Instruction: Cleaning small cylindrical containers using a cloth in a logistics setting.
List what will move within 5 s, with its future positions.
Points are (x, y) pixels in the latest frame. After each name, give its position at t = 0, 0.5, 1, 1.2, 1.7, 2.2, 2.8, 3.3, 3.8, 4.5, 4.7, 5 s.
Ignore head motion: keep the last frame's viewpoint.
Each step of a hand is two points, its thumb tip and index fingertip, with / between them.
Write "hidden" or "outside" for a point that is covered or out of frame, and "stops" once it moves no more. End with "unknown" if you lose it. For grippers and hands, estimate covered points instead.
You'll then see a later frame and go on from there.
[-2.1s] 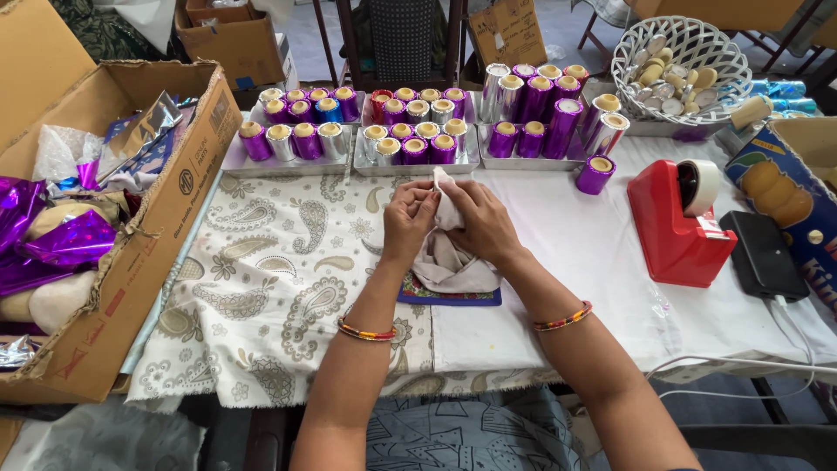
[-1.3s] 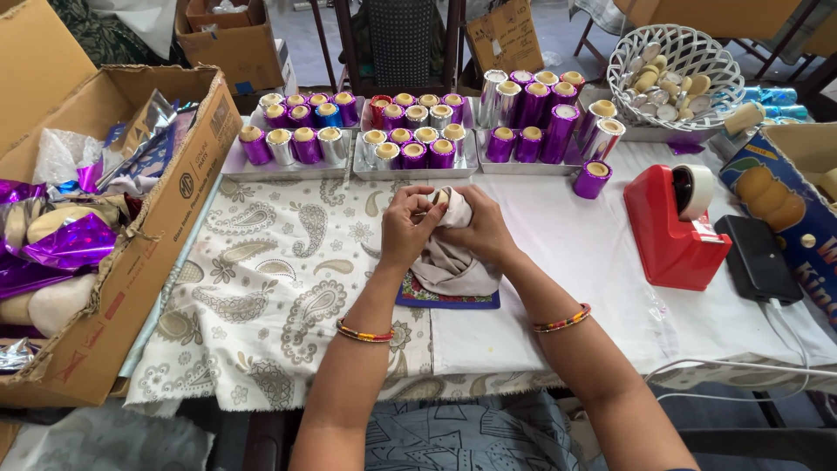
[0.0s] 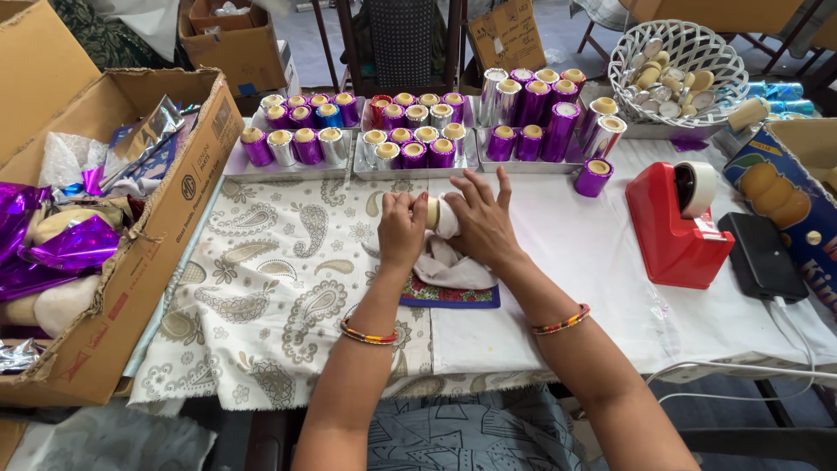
small cream cylindrical container: (438, 215) (443, 212) (445, 208) (438, 203) (438, 204) (441, 206) (446, 206) (440, 211) (435, 210) (439, 220) (424, 201) (416, 201)
left hand: (425, 195)/(417, 208) (439, 198)/(432, 206) (447, 206)/(436, 209) (434, 198)/(427, 206) (431, 198)/(428, 207) (431, 200)/(433, 210) (439, 205)/(439, 213) (430, 201)/(435, 207) (426, 199)/(428, 209) (462, 237)/(441, 199) (447, 214)/(419, 183) (436, 220)/(412, 186)
right hand: (441, 235)/(446, 196) (435, 234)/(449, 193) (437, 233)/(451, 194) (454, 206)/(454, 199) (429, 229)/(436, 192) (433, 229)/(440, 185) (440, 230)/(450, 186) (434, 233)/(444, 189) (437, 234)/(433, 190) (448, 204)/(450, 191) (443, 213)/(444, 195) (425, 230)/(423, 199)

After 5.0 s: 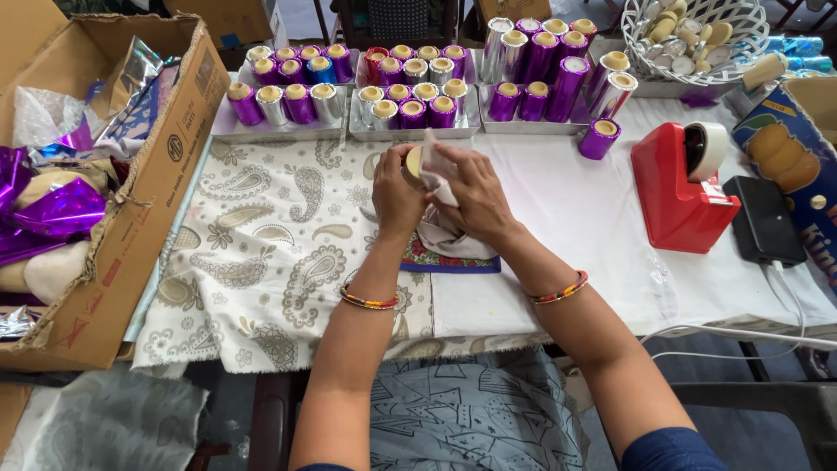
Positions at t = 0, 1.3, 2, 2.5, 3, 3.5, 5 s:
small cream cylindrical container: (416, 166) (405, 173) (420, 170) (426, 182) stops
left hand: (437, 186)/(412, 150) (395, 154)/(403, 161) (413, 153)/(406, 155) (424, 159)/(424, 168) (435, 163)/(427, 170) (423, 161)/(431, 163) (422, 161)/(425, 162)
right hand: (426, 197)/(425, 163) (430, 185)/(425, 161) (446, 180)/(444, 168) (446, 175)/(445, 162) (451, 176)/(446, 162) stops

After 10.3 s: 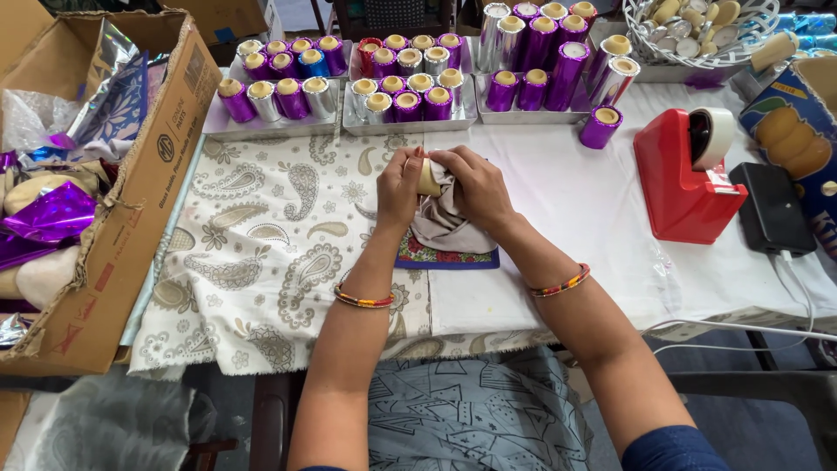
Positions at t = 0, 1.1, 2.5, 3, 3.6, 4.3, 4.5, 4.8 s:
small cream cylindrical container: (426, 177) (421, 177) (429, 148) (426, 148) (425, 150) (419, 156) stops
left hand: (417, 152)/(424, 162) (407, 151)/(415, 159) (409, 148)/(407, 151) (407, 147)/(404, 156) (411, 146)/(407, 158) (401, 145)/(399, 165) stops
right hand: (453, 175)/(433, 152) (442, 177)/(427, 152) (436, 164)/(439, 137) (424, 179)/(431, 138) (423, 177)/(433, 134) (428, 186)/(403, 167) (424, 191)/(410, 164) (417, 188)/(402, 168)

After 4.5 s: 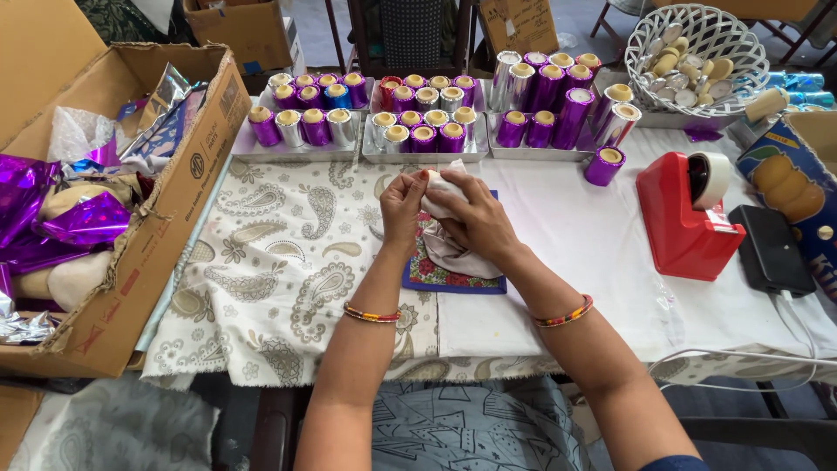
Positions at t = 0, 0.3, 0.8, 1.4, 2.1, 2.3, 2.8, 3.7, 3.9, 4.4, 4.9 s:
small cream cylindrical container: (435, 186) (435, 186) (439, 184) (441, 185) (436, 192) (436, 193) (440, 189) (447, 195) (452, 192) stops
left hand: (422, 174)/(420, 191) (418, 171)/(421, 188) (427, 177)/(430, 186) (424, 179)/(427, 188) (422, 178)/(424, 188) (423, 178)/(423, 192) (424, 177)/(428, 191) (434, 182)/(438, 195) (443, 188)/(437, 202) (469, 217)/(452, 175) (468, 214)/(449, 164)
right hand: (441, 217)/(430, 191) (434, 214)/(422, 194) (437, 213)/(446, 171) (435, 213)/(444, 173) (431, 225)/(436, 179) (431, 226)/(435, 179) (444, 220)/(440, 182) (444, 222)/(446, 178) (451, 202)/(451, 190) (463, 193)/(464, 170) (467, 191)/(473, 180)

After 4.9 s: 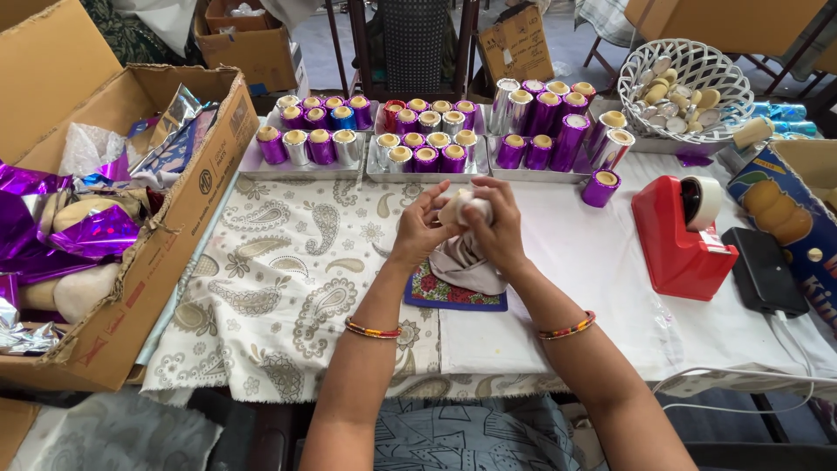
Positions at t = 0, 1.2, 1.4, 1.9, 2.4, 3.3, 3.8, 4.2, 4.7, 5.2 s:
small cream cylindrical container: (454, 209) (432, 202) (425, 210) (438, 223) (441, 224) stops
left hand: (465, 228)/(448, 181) (438, 193)/(423, 189) (416, 192)/(429, 202) (432, 204)/(435, 209) (432, 204)/(438, 207) (445, 206)/(442, 204) (441, 205)/(438, 206) (430, 196)/(436, 207) (434, 201)/(442, 209) (436, 199)/(445, 210)
right hand: (465, 206)/(470, 195) (458, 210)/(451, 203) (440, 229)/(431, 203) (459, 224)/(448, 204) stops

